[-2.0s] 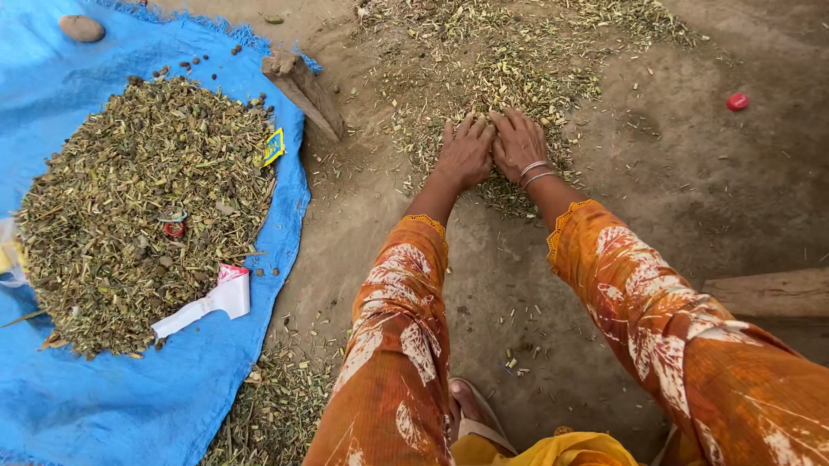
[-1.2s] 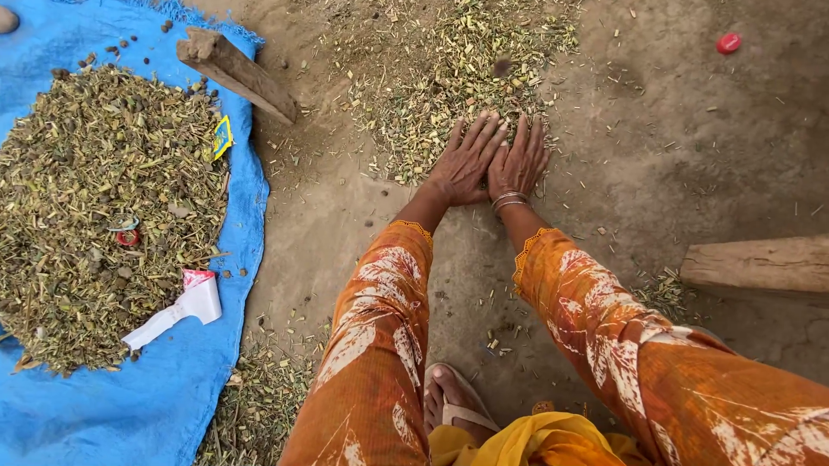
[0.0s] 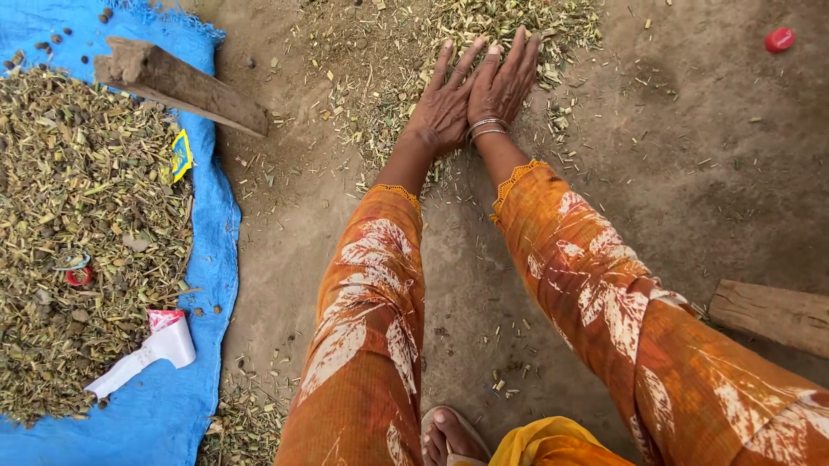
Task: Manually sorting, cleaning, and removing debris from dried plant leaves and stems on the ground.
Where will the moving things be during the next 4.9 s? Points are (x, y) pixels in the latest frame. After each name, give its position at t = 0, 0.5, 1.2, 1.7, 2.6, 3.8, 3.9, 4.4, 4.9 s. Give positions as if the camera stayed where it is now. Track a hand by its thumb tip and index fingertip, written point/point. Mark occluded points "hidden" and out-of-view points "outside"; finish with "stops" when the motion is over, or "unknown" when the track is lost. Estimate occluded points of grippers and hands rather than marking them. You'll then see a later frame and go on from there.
loose pile of chopped dried leaves and stems: (479, 39) (487, 50) (469, 30) (463, 25) (409, 13) (405, 29) (402, 28) outside (425, 31)
left hand: (490, 109)/(504, 64) (487, 169)/(491, 113) (477, 159)/(491, 102) (475, 73)/(477, 40) (475, 62)/(475, 17) (369, 92)/(319, 102) (369, 79)/(318, 89) outside (329, 71)/(299, 52)
right hand: (498, 46)/(528, 23) (551, 78)/(581, 58) (506, 22)/(553, 1) outside unknown

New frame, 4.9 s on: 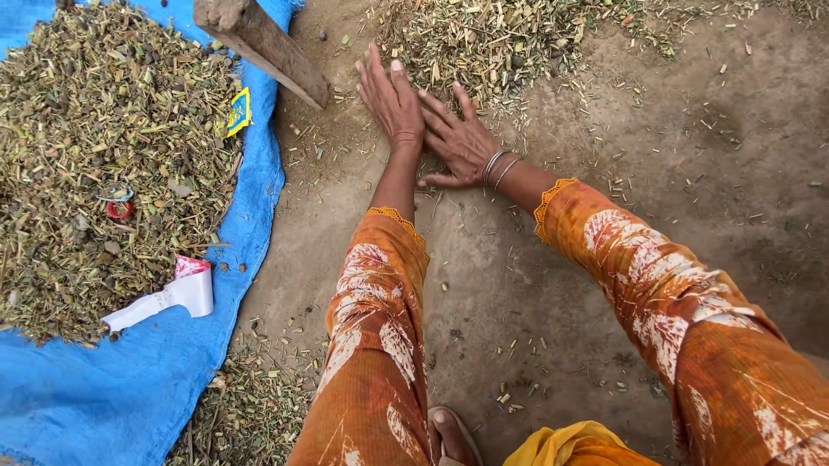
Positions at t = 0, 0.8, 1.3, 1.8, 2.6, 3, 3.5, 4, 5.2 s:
loose pile of chopped dried leaves and stems: (490, 41) (525, 27) (497, 36) (467, 71) (480, 72) (454, 63) (483, 18) (489, 12) (494, 11)
left hand: (393, 63)/(369, 43) (415, 17)/(393, 1) (392, 53)/(386, 41) (416, 81)/(410, 71) (419, 163)/(396, 120) (420, 151)/(393, 107) (481, 80)/(477, 22) (572, 31)/outside (616, 30)/outside
right hand: (418, 177)/(409, 113) (431, 47)/(426, 17) (444, 52)/(443, 50) (462, 36)/(443, 11) (442, 185)/(427, 173) (439, 97)/(413, 102) (508, 31)/(508, 2) outside outside

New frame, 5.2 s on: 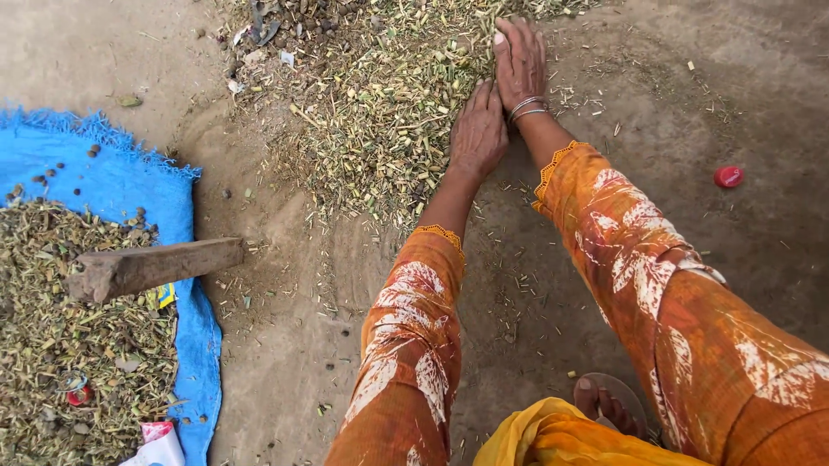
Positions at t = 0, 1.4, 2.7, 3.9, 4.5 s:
loose pile of chopped dried leaves and stems: (402, 116) (391, 119) (370, 128) (390, 151) (380, 175)
left hand: (500, 117)/(494, 81) (347, 124)/(328, 100) (317, 122)/(294, 112) (338, 170)/(329, 151) (357, 215)/(352, 195)
right hand: (500, 34)/(503, 13) (338, 101)/(326, 76) (347, 101)/(357, 65) (354, 158)/(345, 143) (385, 154)/(366, 141)

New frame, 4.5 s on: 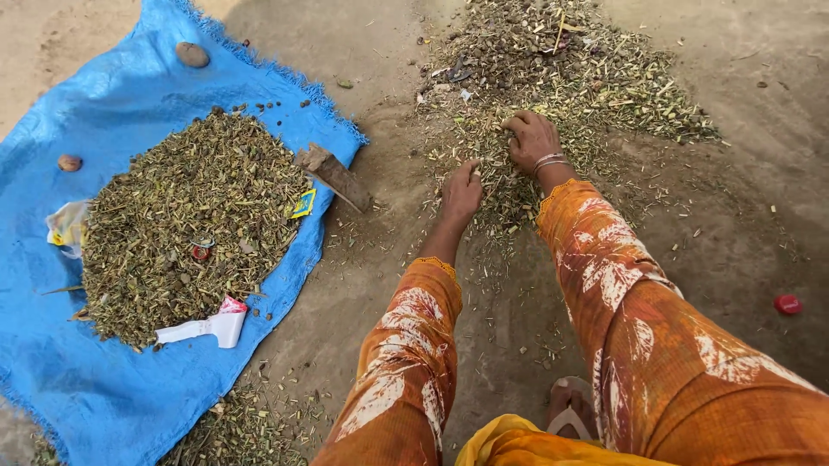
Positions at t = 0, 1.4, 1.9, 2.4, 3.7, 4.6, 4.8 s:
loose pile of chopped dried leaves and stems: (505, 155) (529, 106) (517, 124) stops
handful of dried leaves and stems: hidden (519, 72) (517, 73) (491, 71) (249, 116) hidden hidden
left hand: (474, 178)/(474, 164) (516, 68)/(510, 57) (495, 61)/(504, 52) (451, 66)/(473, 42) (208, 129)/(225, 117) (333, 49)/(349, 32) (397, 49)/(413, 39)
right hand: (512, 147)/(502, 132) (525, 64)/(524, 58) (530, 52)/(520, 50) (523, 40)/(499, 33) (258, 73)/(252, 80) (375, 13)/(371, 23) (431, 14)/(425, 24)

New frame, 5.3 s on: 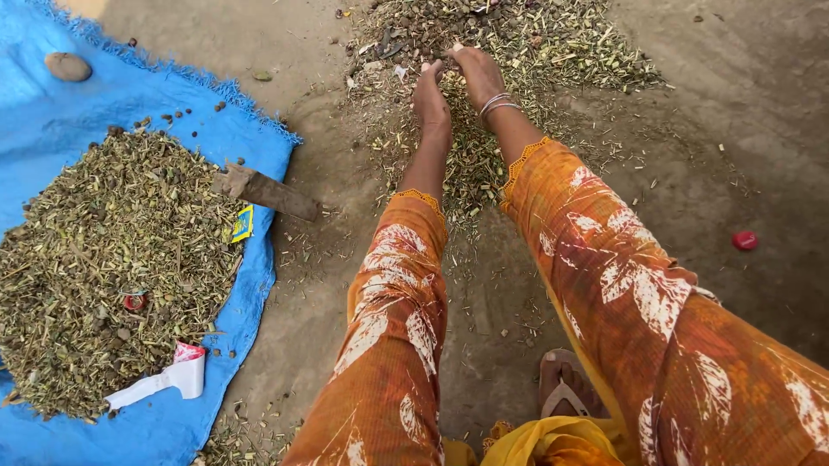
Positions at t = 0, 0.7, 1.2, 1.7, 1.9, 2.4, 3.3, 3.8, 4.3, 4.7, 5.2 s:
loose pile of chopped dried leaves and stems: (473, 129) (500, 99) (525, 84) (523, 89) (515, 98) (507, 140) stops
handful of dried leaves and stems: hidden hidden hidden hidden (499, 29) (498, 45) (463, 88) (405, 82) (338, 87) (256, 122) (172, 197)
left hand: (432, 64)/(442, 63) (478, 51)/(469, 39) (506, 44)/(499, 28) (513, 38)/(499, 15) (506, 44)/(485, 7) (499, 51)/(485, 22) (416, 94)/(433, 74) (350, 92)/(371, 66) (273, 99)/(290, 72) (190, 142)/(196, 113) (115, 230)/(132, 199)
right hand: (454, 50)/(450, 64) (500, 47)/(504, 26) (610, 4)/outside outside (514, 11)/outside (506, 28)/(497, 18) (489, 47)/(464, 48) (442, 37)/(405, 41) (373, 33)/(353, 35) (281, 64)/(255, 70) (178, 139)/(159, 151)

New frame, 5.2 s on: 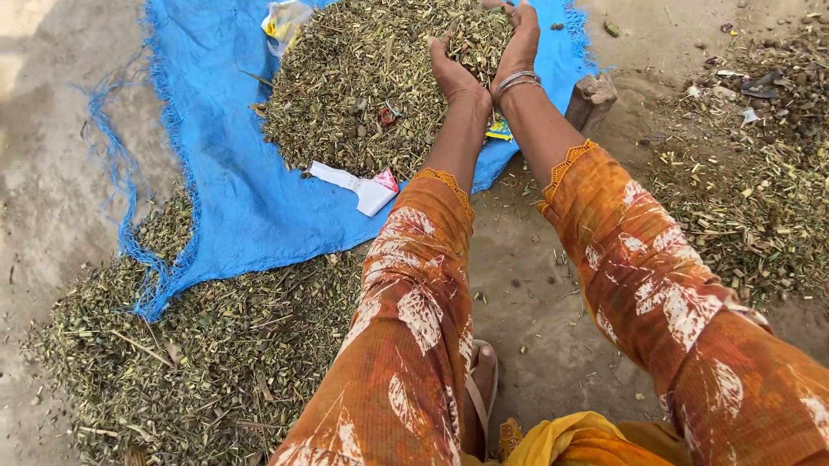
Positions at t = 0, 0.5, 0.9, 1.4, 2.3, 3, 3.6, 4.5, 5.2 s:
loose pile of chopped dried leaves and stems: (758, 214) (758, 214) (758, 214) (758, 214) (758, 214) (732, 180) (735, 169) (733, 171) (738, 184)
handful of dried leaves and stems: hidden hidden hidden hidden hidden hidden (738, 158) (736, 138) (712, 125)
left hand: (430, 37)/(452, 26) (382, 59)/(398, 67) (419, 46)/(442, 35) outside (697, 122)/(714, 125) (703, 154)/(696, 159) (700, 110)/(694, 112) (732, 118)/(742, 113) (669, 99)/(699, 91)
right hand: (524, 4)/(502, 4) (480, 7)/(471, 17) (502, 7)/(475, 20) unknown

